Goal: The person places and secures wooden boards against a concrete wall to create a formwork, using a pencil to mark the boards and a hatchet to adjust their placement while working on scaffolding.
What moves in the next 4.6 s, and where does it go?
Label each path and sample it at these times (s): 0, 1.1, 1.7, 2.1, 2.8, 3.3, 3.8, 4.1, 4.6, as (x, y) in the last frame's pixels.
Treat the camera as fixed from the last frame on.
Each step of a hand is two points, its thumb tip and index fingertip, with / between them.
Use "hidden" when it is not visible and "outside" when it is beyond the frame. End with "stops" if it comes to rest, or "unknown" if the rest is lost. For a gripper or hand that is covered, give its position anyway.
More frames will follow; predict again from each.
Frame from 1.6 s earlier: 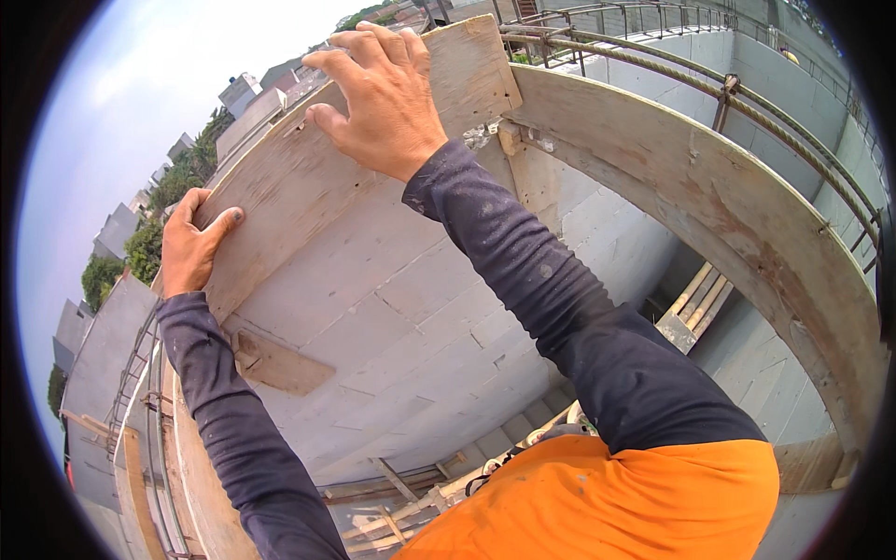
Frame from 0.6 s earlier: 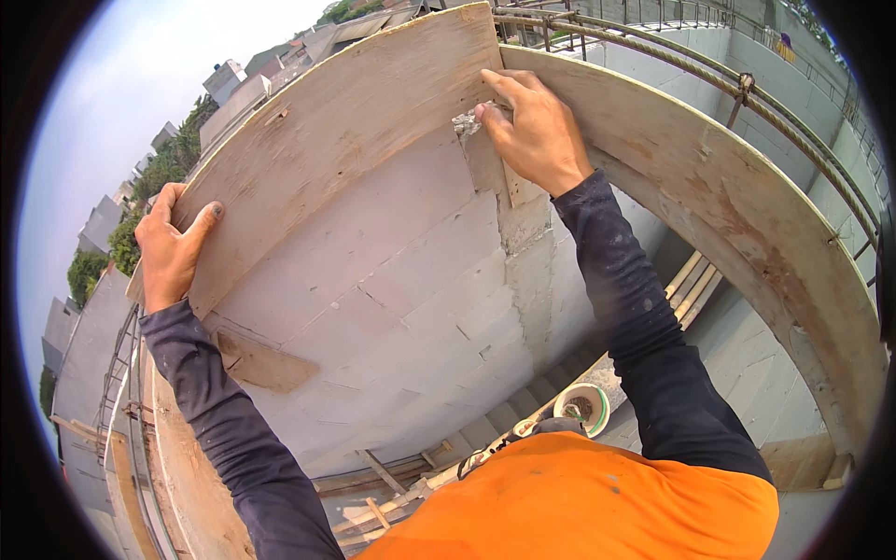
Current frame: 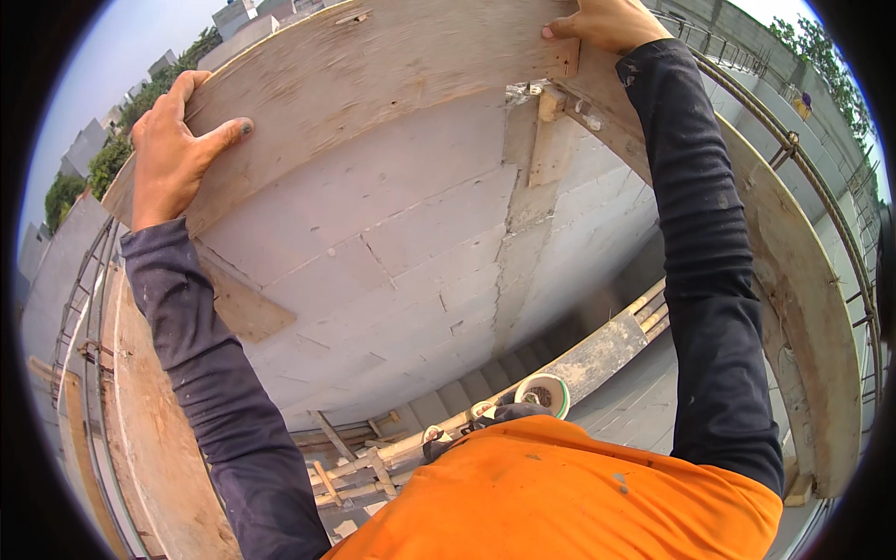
wooden formwork board with a reddish strip on one side: (371, 73) (353, 82) (355, 89) (344, 86) (266, 123) (261, 114) (215, 160) (222, 160) (238, 138)
left hand: (230, 123)/(206, 86) (238, 125)/(209, 89) (235, 132)/(207, 92) (234, 140)/(203, 100) (308, 153)/(206, 138) (318, 171)/(233, 151) (250, 238)/(174, 248) (225, 240)/(213, 237) (188, 219)/(212, 215)
right hand: (550, 27)/outside (545, 33)/outside outside outside (133, 54)/(151, 4) (113, 166)/(117, 118) (169, 182)/(163, 150) (169, 185)/(160, 158) (185, 184)/(184, 152)

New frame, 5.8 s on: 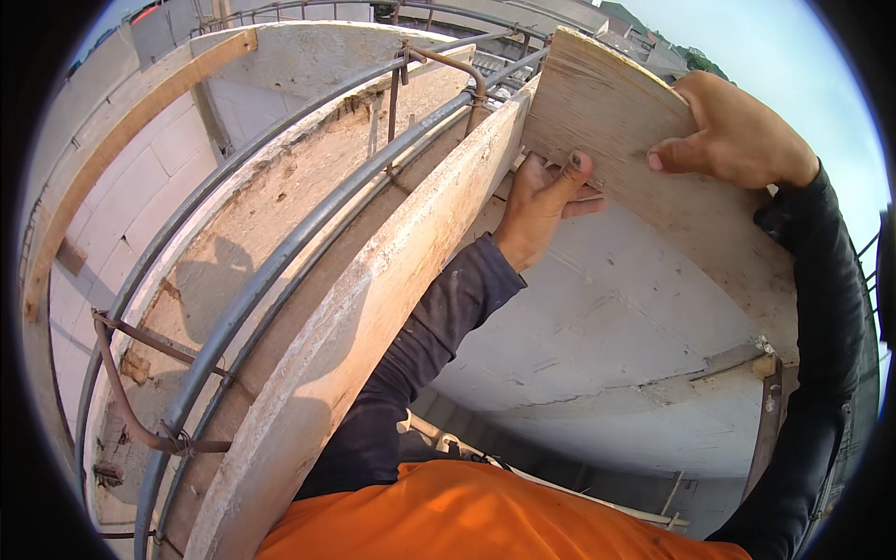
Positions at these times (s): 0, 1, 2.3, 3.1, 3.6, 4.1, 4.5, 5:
wooden formwork board with a reddish strip on one side: (693, 189) (684, 196) (703, 289) (740, 250) (718, 245) (680, 258) (665, 245) (660, 236)
left hand: (585, 155)/(580, 149) (588, 198)/(586, 172) outside/(729, 0) (590, 112)/(589, 59) (492, 177)/(521, 118) (505, 219)/(526, 176) (525, 226)/(543, 206) (577, 248)/(592, 247)
right hand: (668, 166)/(667, 127) (686, 190)/(683, 139) (739, 401)/(729, 370) (773, 360)/(764, 329) (756, 342)/(751, 333) (755, 346)/(750, 337) (758, 355)/(751, 344) (688, 301)/(785, 165)

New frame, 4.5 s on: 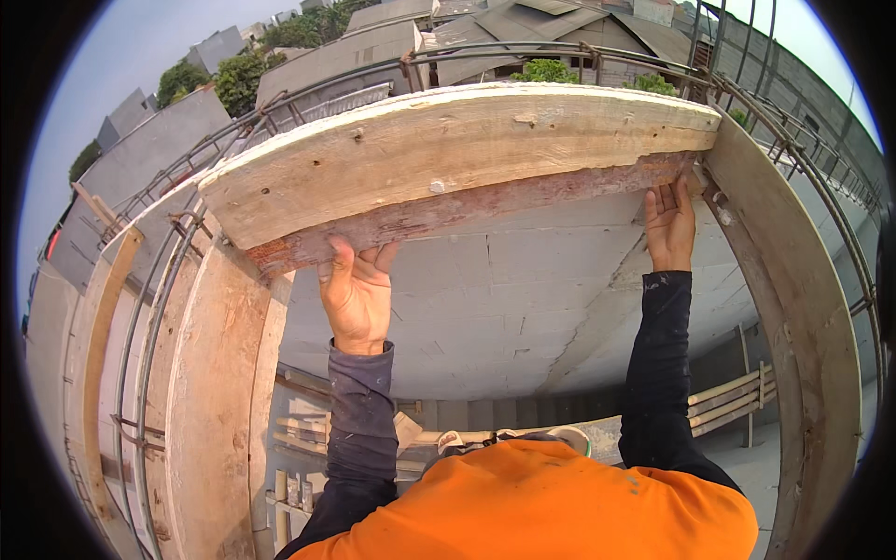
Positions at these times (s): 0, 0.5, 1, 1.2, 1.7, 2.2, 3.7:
wooden formwork board with a reddish strip on one side: (476, 165) (389, 182) (375, 176) (380, 174) (379, 167) (325, 263) (454, 156)
left hand: (332, 247)/(341, 222) (376, 233)/(392, 222) (309, 246)/(339, 210) (318, 243)/(348, 211) (312, 246)/(340, 208) (409, 256)/(414, 240) (429, 229)/(390, 195)
right hand: (682, 179)/(671, 175) (421, 213)/(369, 46) (439, 171)/(340, 95) (443, 166)/(343, 95) (447, 155)/(374, 69) (307, 266)/(264, 208) (435, 161)/(380, 110)

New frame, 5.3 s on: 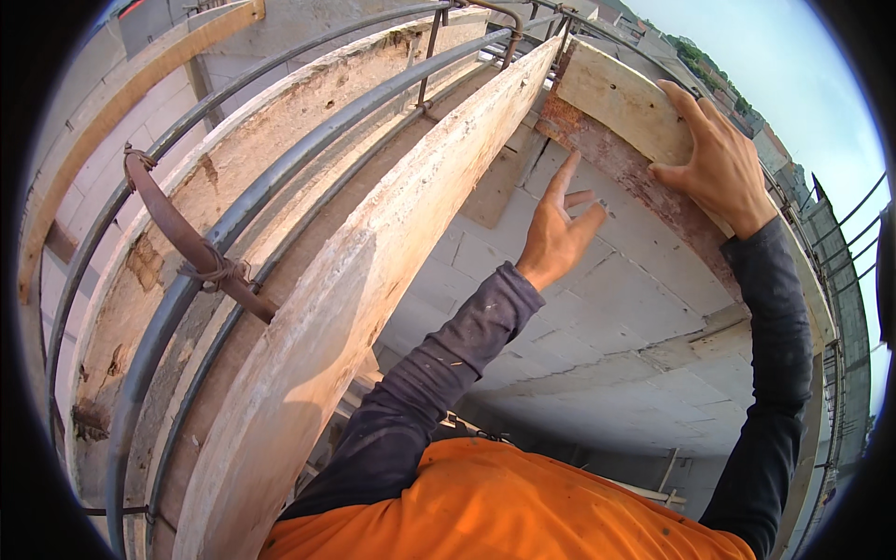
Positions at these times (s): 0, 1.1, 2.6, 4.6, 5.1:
wooden formwork board with a reddish strip on one side: (700, 182) (691, 171) (696, 211) (545, 190) (692, 188)
green carpenter's pencil: hidden hidden hidden (499, 473) (620, 391)
left hand: (603, 209)/(573, 156) (571, 137)/(568, 139) (569, 148)/(562, 140) (574, 143)/(577, 152) (592, 149)/(582, 139)
right hand: (669, 165)/(671, 85) (667, 171)/(668, 83) (597, 319)/(612, 288) (499, 483)/(498, 484) (618, 405)/(609, 400)

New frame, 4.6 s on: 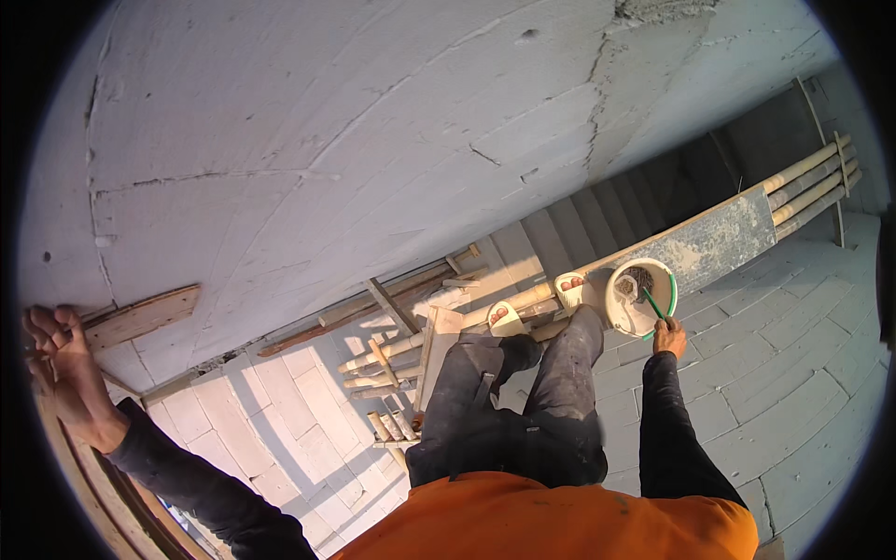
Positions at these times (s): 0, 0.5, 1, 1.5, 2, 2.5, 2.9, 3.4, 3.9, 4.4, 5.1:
green carpenter's pencil: (654, 305) (578, 472) hidden hidden hidden hidden hidden hidden hidden hidden hidden
right hand: (660, 321)/(663, 318) (617, 495)/(551, 496) unknown

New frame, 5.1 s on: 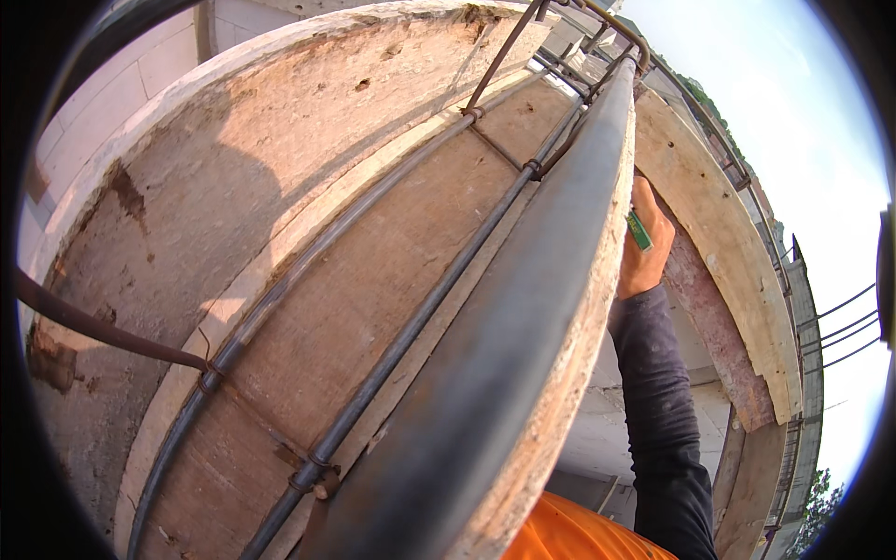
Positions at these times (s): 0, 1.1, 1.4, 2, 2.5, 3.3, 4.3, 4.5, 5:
wooden formwork board with a reddish strip on one side: (721, 252) (720, 250) (720, 249) (714, 258) (706, 281) (676, 358) (617, 354) (634, 341) (689, 313)
green carpenter's pencil: (636, 228) (625, 242) (615, 218) (610, 205) (684, 391) (665, 455) (615, 444) (643, 422) (692, 390)
left hand: (602, 194)/(609, 182) (595, 192)/(608, 192) (598, 191)/(608, 188) (604, 192)/(604, 174) (583, 178)/(574, 154) (547, 187)/(564, 180) (458, 237)/(494, 187) (445, 256)/(468, 181) (499, 290)/(513, 224)
right hand: (601, 191)/(611, 180) (592, 199)/(598, 187) (593, 195)/(595, 177) (600, 195)/(600, 180) (704, 371)/(686, 369) (695, 443)/(681, 442) (640, 432)/(631, 426) (668, 408)/(657, 407) (720, 371)/(704, 374)

